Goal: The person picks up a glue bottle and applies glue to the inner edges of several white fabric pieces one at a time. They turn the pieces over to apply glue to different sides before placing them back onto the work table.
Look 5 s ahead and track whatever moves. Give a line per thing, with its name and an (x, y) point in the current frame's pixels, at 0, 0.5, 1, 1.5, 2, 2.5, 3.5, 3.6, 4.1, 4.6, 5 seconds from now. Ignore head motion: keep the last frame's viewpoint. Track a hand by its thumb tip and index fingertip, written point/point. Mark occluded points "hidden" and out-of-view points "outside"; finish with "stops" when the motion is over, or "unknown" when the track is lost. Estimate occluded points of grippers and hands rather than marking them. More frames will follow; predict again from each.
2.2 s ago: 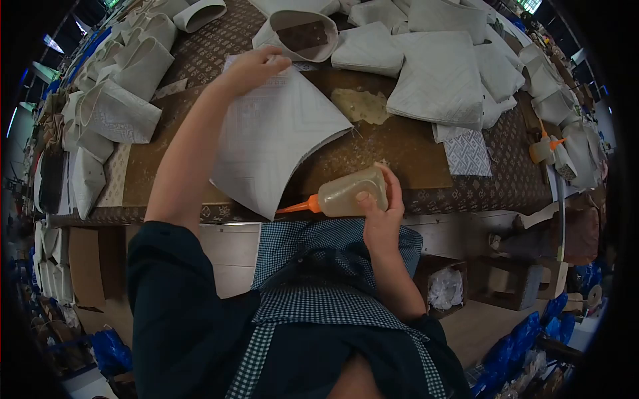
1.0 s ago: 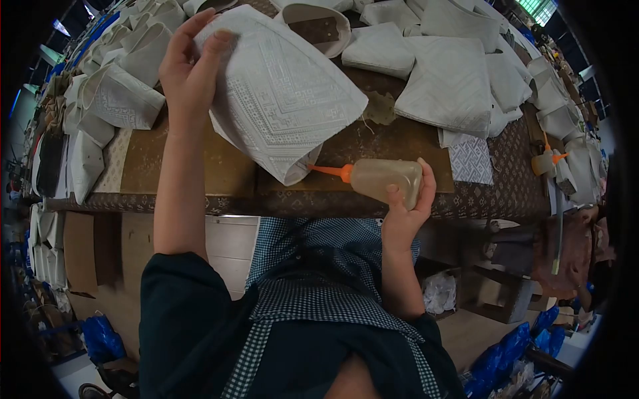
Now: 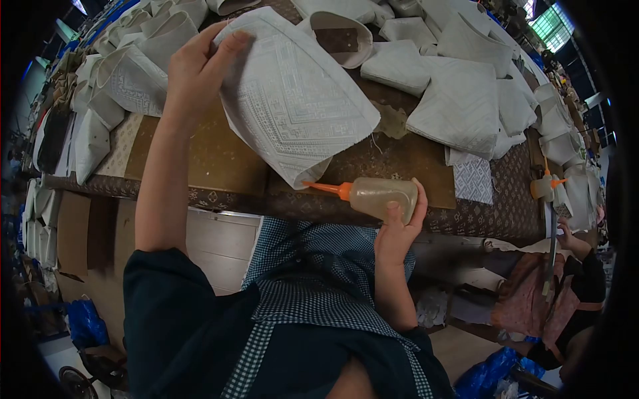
glue bottle with orange nozzle: (380, 198) (408, 181) (406, 173) (406, 172) (403, 172) (430, 199) (430, 182) (430, 179) (419, 175) (406, 170) (397, 173)
large white fabric piece: (295, 96) (212, 91) (199, 42) (205, 21) stops
small white fabric piece: (336, 38) (336, 38) (336, 38) (336, 38) (332, 39) (319, 128) (331, 126) (332, 126) (331, 127) (324, 127) (322, 129)
left hand: (244, 35)/(236, 25) (124, 91)/(140, 83) (176, 96)/(182, 94) (235, 34)/(239, 35) (293, 60)/(293, 32) (256, 171)/(254, 126) (278, 140)/(271, 116) (279, 139)/(273, 117) (279, 140)/(275, 117) (270, 135)/(271, 118) (268, 137)/(270, 118)
right hand: (392, 201)/(416, 183) (424, 189)/(442, 172) (423, 177)/(437, 166) (421, 175)/(436, 162) (419, 177)/(433, 163) (449, 208)/(457, 190) (437, 187)/(463, 179) (434, 184)/(464, 178) (424, 178)/(451, 168) (415, 170)/(436, 158) (406, 171)/(427, 156)

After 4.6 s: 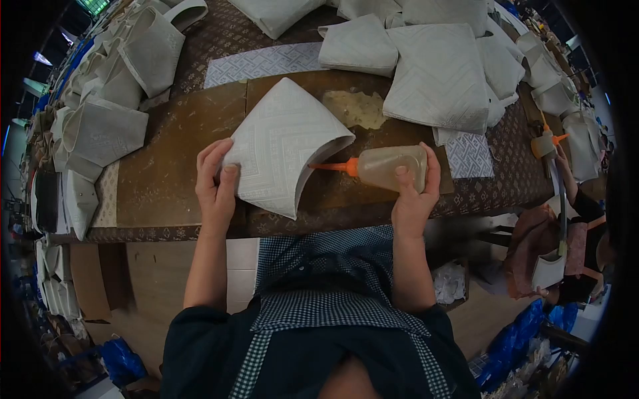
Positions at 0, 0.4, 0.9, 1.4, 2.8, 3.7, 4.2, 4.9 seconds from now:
glue bottle with orange nozzle: (388, 167) (378, 173) (371, 189) (376, 198) (381, 200) (388, 192) (401, 188) (406, 190)
small white fabric piece: (283, 146) (282, 147) (283, 148) (284, 154) (286, 143) (289, 144) (289, 145) (261, 167)
left hand: (233, 164)/(230, 145) (232, 166)/(229, 145) (236, 161)/(232, 137) (302, 83)/(293, 85) (241, 107)/(252, 72) (254, 112)/(261, 67) (250, 122)/(261, 68) (211, 200)/(200, 165)
right hand: (398, 166)/(421, 146) (388, 170)/(410, 146) (379, 186)/(399, 158) (387, 197)/(403, 168) (389, 204)/(416, 177) (392, 198)/(427, 169) (405, 194)/(439, 170) (415, 198)/(448, 174)

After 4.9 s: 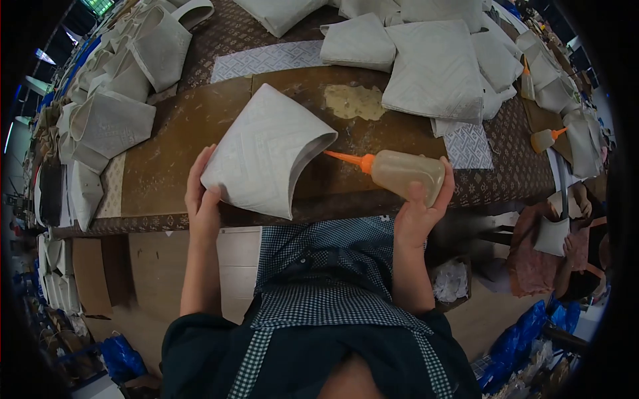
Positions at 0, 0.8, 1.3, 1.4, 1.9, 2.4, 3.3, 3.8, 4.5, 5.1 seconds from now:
glue bottle with orange nozzle: (404, 175) (386, 160) (369, 162) (369, 162) (358, 173) (363, 186) (385, 163) (386, 172) (378, 182) (398, 167)
small white fabric piece: (265, 152) (272, 145) (273, 145) (273, 146) (272, 145) (268, 146) (288, 113) (290, 115) (289, 116) (249, 112)
left hand: (216, 183)/(206, 150) (216, 154)/(220, 140) (215, 153)/(220, 139) (217, 154)/(221, 139) (217, 154)/(220, 139) (251, 103)/(250, 86) (260, 87)/(264, 48) (266, 92)/(271, 53) (266, 94)/(268, 54) (207, 118)/(190, 59)
right hand: (413, 181)/(445, 160) (393, 158)/(420, 139) (378, 158)/(400, 136) (378, 159)/(399, 136) (367, 170)/(386, 144) (377, 184)/(391, 156) (393, 163)/(421, 142) (393, 175)/(422, 153) (386, 187)/(416, 163) (409, 172)/(431, 152)

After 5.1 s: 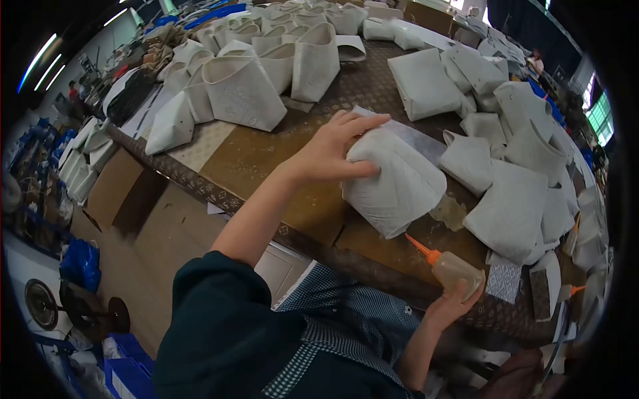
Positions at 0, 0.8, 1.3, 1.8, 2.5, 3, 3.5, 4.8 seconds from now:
glue bottle with orange nozzle: (455, 273) (458, 269) (474, 287) hidden hidden hidden (470, 303) (454, 274)
small white fabric piece: (393, 182) (196, 126) stops
small white fabric piece: (466, 163) (466, 163) (466, 163) (461, 159) (378, 196) (386, 201) (402, 223) (394, 221)
left hand: (370, 168)/(382, 115) (205, 158)/(180, 155) (408, 187)/(417, 152) (456, 151)/(455, 144) (344, 194)/(327, 156) (360, 204)/(357, 178) (368, 206)/(375, 189) (354, 200)/(360, 188)
right hand: (463, 280)/(481, 272) (470, 273)/(477, 264) (489, 298)/(490, 282) unknown

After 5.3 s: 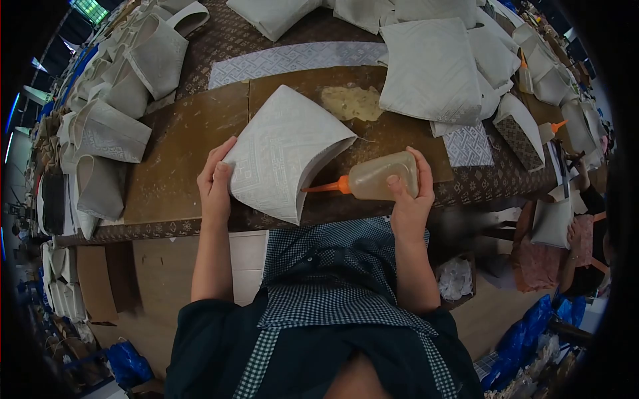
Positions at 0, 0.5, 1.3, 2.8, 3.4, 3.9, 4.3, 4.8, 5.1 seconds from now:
glue bottle with orange nozzle: (379, 178) (374, 193) (404, 195) (409, 175) (406, 186) (422, 192) (435, 177) (417, 143) (407, 146)
small white fabric piece: (286, 152) (287, 154) (305, 133) (319, 114) (324, 117) (332, 116) (296, 132) (300, 129) (301, 126)
left hand: (225, 161)/(233, 143) (228, 162)/(233, 143) (302, 83)/(302, 66) (282, 85)/(283, 55) (289, 88)/(287, 56) (287, 109)/(291, 47) (229, 159)/(223, 132) (246, 135)/(249, 122) (245, 129)/(249, 116)
right hand: (389, 175)/(409, 150) (384, 192)/(400, 165) (415, 196)/(430, 174) (415, 179)/(446, 158) (412, 188)/(440, 169) (437, 195)/(453, 176) (449, 182)/(469, 165) (420, 143)/(450, 128) (415, 143)/(439, 128)

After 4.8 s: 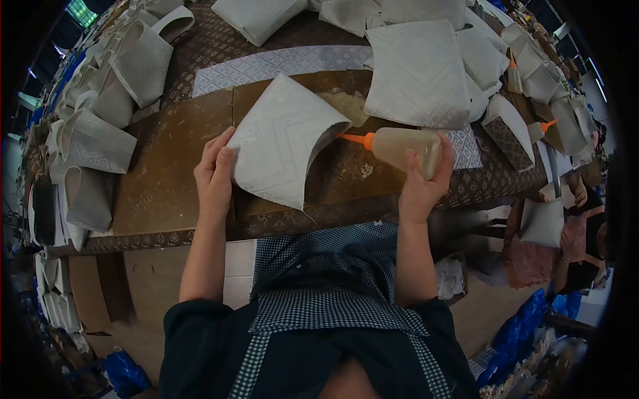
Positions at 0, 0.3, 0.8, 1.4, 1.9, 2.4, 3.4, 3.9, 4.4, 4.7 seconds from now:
glue bottle with orange nozzle: (403, 150) (394, 153) (381, 156) (378, 171) (375, 185) (390, 188) (373, 202) (371, 203) (400, 188) (389, 180)
small white fabric piece: (283, 140) (284, 136) (282, 136) (284, 136) (279, 138) (278, 132) (274, 147) (273, 149) (197, 120) (124, 135)
left hand: (229, 146)/(232, 132) (227, 140)/(232, 126) (226, 138)/(233, 124) (228, 139)/(234, 125) (283, 86)/(280, 82) (239, 89)/(248, 61) (237, 115)/(245, 80) (241, 122)/(249, 84) (158, 128)/(133, 88) (139, 163)/(114, 167)
right hand: (406, 150)/(437, 133) (401, 149)/(426, 134) (391, 151)/(410, 132) unknown

